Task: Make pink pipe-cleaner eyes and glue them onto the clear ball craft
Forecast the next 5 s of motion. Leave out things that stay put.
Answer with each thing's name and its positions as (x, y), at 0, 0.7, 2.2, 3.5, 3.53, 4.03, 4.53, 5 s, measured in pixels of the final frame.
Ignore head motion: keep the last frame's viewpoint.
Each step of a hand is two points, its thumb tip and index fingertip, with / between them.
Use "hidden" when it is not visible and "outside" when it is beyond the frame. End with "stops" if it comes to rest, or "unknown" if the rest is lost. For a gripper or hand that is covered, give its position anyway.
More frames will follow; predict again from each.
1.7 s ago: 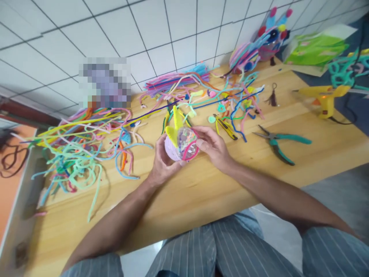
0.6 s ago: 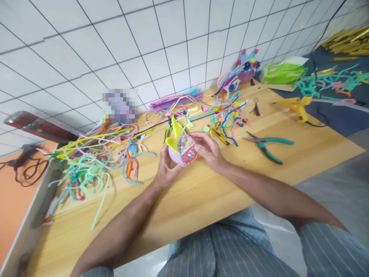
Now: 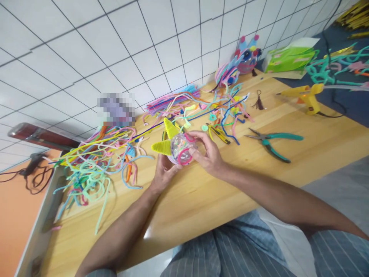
clear ball craft with yellow ears and pink eyes: (178, 147) (178, 148) (181, 148) (180, 147) (180, 147) (178, 151) (174, 154) (172, 152)
left hand: (183, 165)/(172, 143) (183, 166)/(172, 143) (184, 165)/(176, 145) (185, 164)/(176, 145) (185, 164)/(176, 145) (183, 161)/(178, 143) (176, 155)/(171, 142) (172, 155)/(168, 143)
right hand: (188, 150)/(187, 134) (189, 151)/(187, 137) (185, 153)/(185, 149) (186, 147)/(187, 148) (186, 147)/(187, 147) (183, 152)/(185, 152) (185, 153)/(184, 152) (182, 158)/(179, 155)

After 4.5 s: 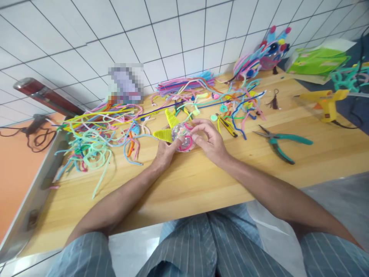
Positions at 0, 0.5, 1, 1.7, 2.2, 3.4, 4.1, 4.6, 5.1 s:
clear ball craft with yellow ears and pink eyes: (180, 135) (178, 134) (179, 134) (180, 136) (183, 137) (191, 130) (192, 127) stops
right hand: (192, 136)/(191, 135) (188, 141)/(186, 138) (188, 139)/(188, 139) (188, 138)/(190, 137) (185, 146)/(189, 122) (197, 128)/(198, 120) (195, 131)/(200, 116) (186, 140)/(203, 108) (189, 137)/(202, 109)

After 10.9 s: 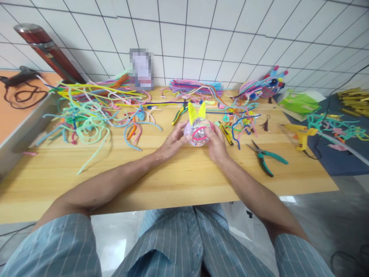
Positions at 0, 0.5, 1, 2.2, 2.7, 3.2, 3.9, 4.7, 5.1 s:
left hand: (191, 138)/(192, 121) (192, 139)/(193, 118) (191, 139)/(192, 119) (195, 145)/(190, 119) (193, 142)/(190, 119) (191, 138)/(190, 124) stops
right hand: (205, 126)/(204, 125) (205, 126)/(205, 125) (207, 125)/(204, 124) (190, 140)/(207, 116) (192, 138)/(205, 117) (191, 139)/(204, 118) (191, 140)/(201, 119) stops

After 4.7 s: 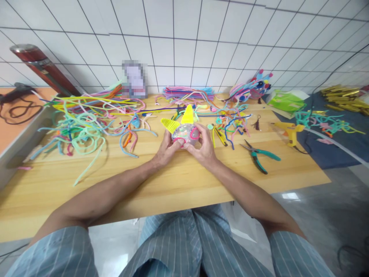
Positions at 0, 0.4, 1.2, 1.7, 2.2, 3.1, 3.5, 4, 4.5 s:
right hand: (183, 144)/(192, 124) (183, 145)/(191, 125) (182, 144)/(192, 125) (191, 137)/(190, 125) (181, 145)/(190, 124) (181, 145)/(189, 126) (181, 145)/(189, 125) (181, 147)/(190, 125) (186, 142)/(189, 126)

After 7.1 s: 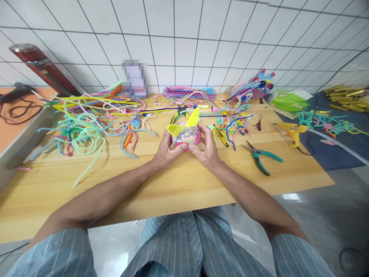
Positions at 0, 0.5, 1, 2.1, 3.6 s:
left hand: (187, 145)/(181, 128) (187, 144)/(182, 130) (177, 135)/(181, 123) (183, 142)/(181, 123) (180, 140)/(184, 137)
right hand: (187, 146)/(196, 123) (187, 145)/(195, 125) (195, 136)/(197, 123) (197, 133)/(196, 126) (192, 137)/(197, 126)

